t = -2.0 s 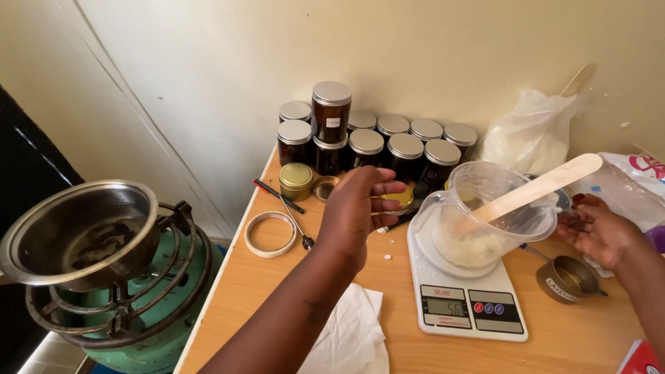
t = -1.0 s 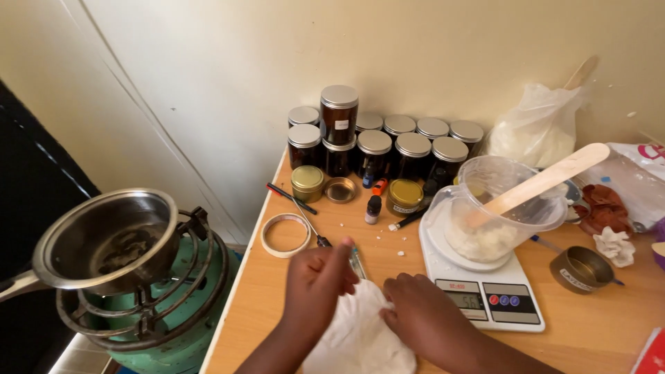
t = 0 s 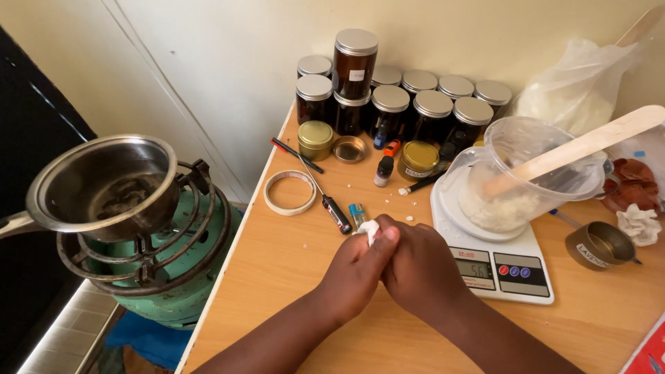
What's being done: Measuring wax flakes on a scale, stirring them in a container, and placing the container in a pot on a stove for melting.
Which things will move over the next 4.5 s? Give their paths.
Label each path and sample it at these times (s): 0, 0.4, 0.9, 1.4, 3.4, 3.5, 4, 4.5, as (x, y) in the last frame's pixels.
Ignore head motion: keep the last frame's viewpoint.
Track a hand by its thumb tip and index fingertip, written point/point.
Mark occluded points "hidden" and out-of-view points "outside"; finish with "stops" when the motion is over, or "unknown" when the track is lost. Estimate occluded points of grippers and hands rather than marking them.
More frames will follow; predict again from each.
white paper towel: (369, 231) (346, 208) (336, 298) (363, 226) (388, 183) stops
steel saucepan: (104, 187) (104, 187) (104, 187) (104, 187) (114, 186) (117, 183) (117, 186) (162, 190)
left hand: (395, 230)/(372, 270) (414, 264)/(406, 212) (352, 214)/(346, 260) (371, 211)/(406, 226) outside outside outside outside
right hand: (383, 247)/(388, 251) (401, 217)/(378, 210) (363, 265)/(353, 286) (376, 253)/(374, 226) (349, 249)/(343, 244) (349, 247)/(345, 243) (349, 246)/(343, 244) (357, 245)/(348, 237)

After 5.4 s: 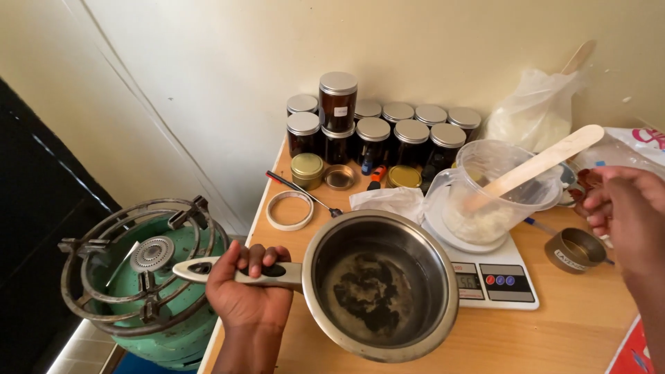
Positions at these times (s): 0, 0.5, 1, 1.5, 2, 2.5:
left hand: (237, 246)/(240, 269) (200, 326)/(148, 346) (322, 284)/(280, 278) (466, 186)/(438, 174) (464, 185)/(441, 167) (463, 189)/(433, 178)
right hand: (610, 179)/(597, 171) (541, 183)/(525, 186) (545, 165)/(538, 188) (572, 155)/(551, 182) (576, 165)/(552, 188) (573, 165)/(551, 188)

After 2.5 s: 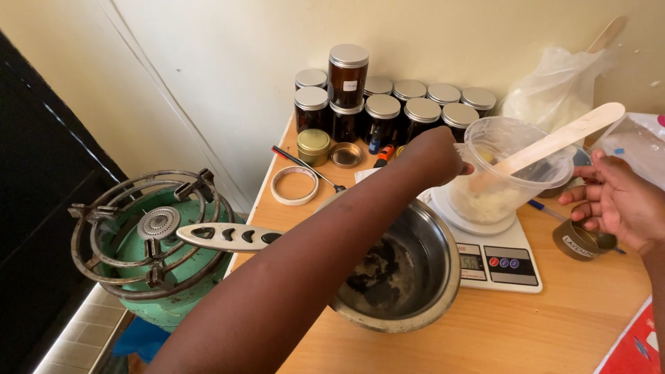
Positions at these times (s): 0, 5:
wooden stirring stick: (549, 145) (625, 151)
left hand: (477, 171)/(446, 159) (337, 67)/(322, 63)
right hand: (597, 150)/(570, 174) outside

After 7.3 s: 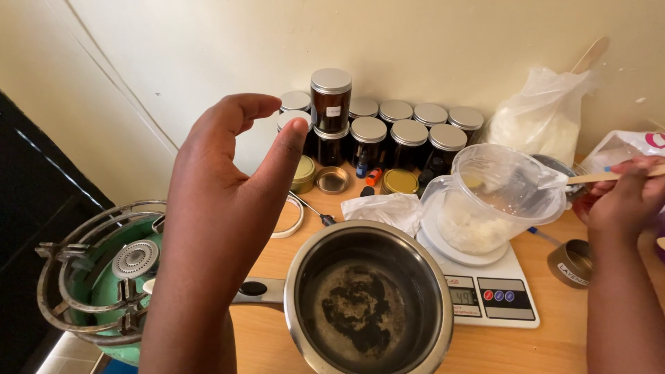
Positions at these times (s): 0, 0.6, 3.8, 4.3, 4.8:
wooden stirring stick: (613, 176) (613, 187) hidden (594, 162) (587, 162)
left hand: (296, 121)/(284, 110) (299, 122)/(287, 112) (342, 171)/(321, 166) stops
right hand: (648, 164)/(620, 169) (652, 193)/(636, 183) unknown

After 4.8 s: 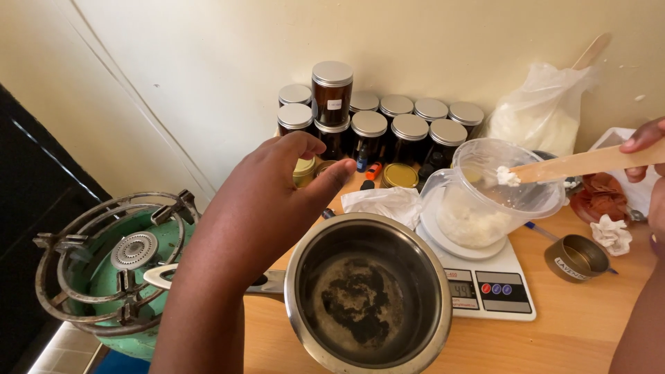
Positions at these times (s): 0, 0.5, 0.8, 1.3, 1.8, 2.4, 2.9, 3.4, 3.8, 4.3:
wooden stirring stick: (589, 159) (581, 159) (580, 154) (577, 150) (579, 150) (584, 145) (587, 146) (578, 161) (574, 151) (575, 142)
left hand: (351, 164)/(327, 157) (350, 163)/(328, 155) (358, 166)/(334, 158) (357, 167)/(333, 161) (358, 168)/(334, 162) (356, 168)/(333, 161) (357, 168)/(333, 161) (431, 175)/(402, 179) (444, 152)/(449, 138) (452, 151)/(464, 161)

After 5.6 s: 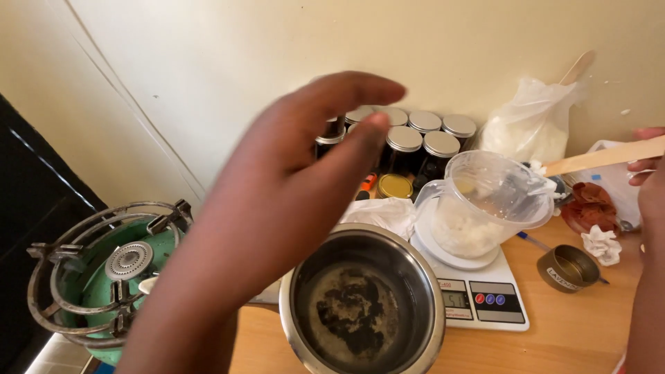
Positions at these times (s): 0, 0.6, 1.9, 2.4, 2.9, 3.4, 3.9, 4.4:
clear plastic measuring jug of wax flakes: (484, 204) (484, 204) (484, 204) (482, 202) (496, 177) (422, 219) (382, 280) (383, 268)
wooden stirring stick: (605, 157) (604, 158) (546, 191) (546, 191) (573, 159) (497, 185) (438, 256) (435, 251)
left hand: (386, 118)/(407, 96) (333, 154)/(358, 130) (313, 151)/(337, 133) (312, 159)/(342, 137) (408, 211)/(394, 179) (359, 256)/(338, 213) (346, 314)/(319, 290) (334, 298)/(321, 268)
right hand: outside/(639, 135) (628, 140)/(618, 144) (571, 198)/(570, 197) (548, 206)/(542, 205) (579, 177)/(550, 162) (491, 211)/(467, 188) (442, 282)/(423, 254) (467, 258)/(454, 229)

